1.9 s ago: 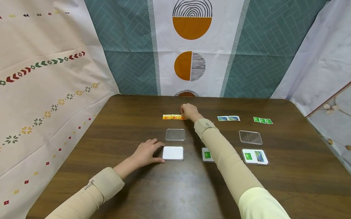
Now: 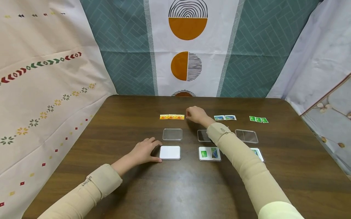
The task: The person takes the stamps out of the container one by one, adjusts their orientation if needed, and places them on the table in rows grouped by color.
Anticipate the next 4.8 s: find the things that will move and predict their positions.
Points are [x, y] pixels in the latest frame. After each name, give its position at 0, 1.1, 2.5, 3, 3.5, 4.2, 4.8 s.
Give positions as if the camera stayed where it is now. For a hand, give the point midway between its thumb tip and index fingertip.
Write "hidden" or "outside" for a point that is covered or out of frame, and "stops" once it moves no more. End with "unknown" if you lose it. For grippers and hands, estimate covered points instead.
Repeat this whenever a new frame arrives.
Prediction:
left hand: [160, 154] [160, 154] [175, 151] [192, 148] [199, 152] [200, 155] [200, 154]
right hand: [186, 118] [195, 124] [214, 143] [219, 144] [216, 145] [206, 152] [204, 153]

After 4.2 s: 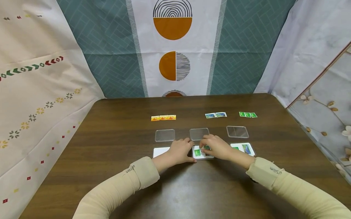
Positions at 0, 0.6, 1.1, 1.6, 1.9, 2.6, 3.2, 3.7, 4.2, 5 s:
small green stamp: [197, 153] [197, 153] [197, 153] [197, 153] [197, 153] [197, 153] [198, 154] [198, 153] [200, 150] [206, 144]
right hand: [199, 151] [197, 151] [197, 151] [197, 150] [197, 149] [198, 150] [198, 150] [199, 150] [202, 148] [207, 140]

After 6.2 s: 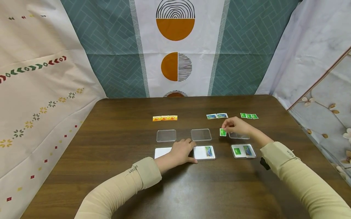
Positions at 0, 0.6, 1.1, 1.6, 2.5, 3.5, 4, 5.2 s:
small green stamp: [223, 133] [229, 126] [230, 121] [233, 115] [239, 116] stops
right hand: [223, 130] [228, 124] [229, 118] [233, 113] [239, 113] stops

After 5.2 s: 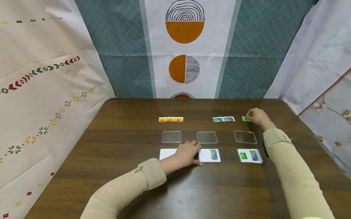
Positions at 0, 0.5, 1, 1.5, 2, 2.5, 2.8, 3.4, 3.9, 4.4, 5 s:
right hand: [247, 117] [248, 120] [244, 123] [234, 131] [224, 139] [220, 147] [218, 150] [216, 154] stops

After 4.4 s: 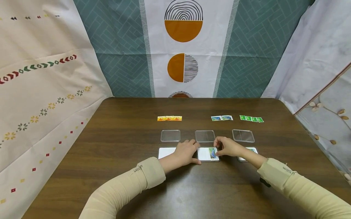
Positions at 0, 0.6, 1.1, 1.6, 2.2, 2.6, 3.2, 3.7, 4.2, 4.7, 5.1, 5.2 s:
blue landscape stamp: [213, 153] [214, 154] [214, 155] [213, 154] [214, 153] [215, 151] [216, 150] [217, 149] [217, 146] [218, 140] [218, 138] [218, 136]
right hand: [214, 152] [215, 152] [214, 151] [213, 152] [214, 152] [215, 152] [215, 148] [215, 146] [216, 144] [217, 138] [217, 135] [217, 134]

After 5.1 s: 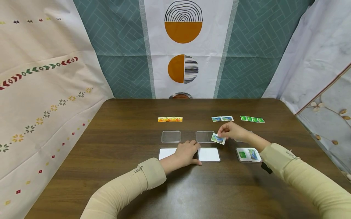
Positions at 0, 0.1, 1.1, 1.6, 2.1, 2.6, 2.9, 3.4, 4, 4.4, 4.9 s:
blue landscape stamp: [218, 139] [218, 137] [214, 127] [210, 121] [206, 120] stops
right hand: [218, 136] [218, 135] [212, 125] [208, 119] [205, 117] [205, 117] [205, 117] [206, 117] [207, 116] [210, 115] [215, 113]

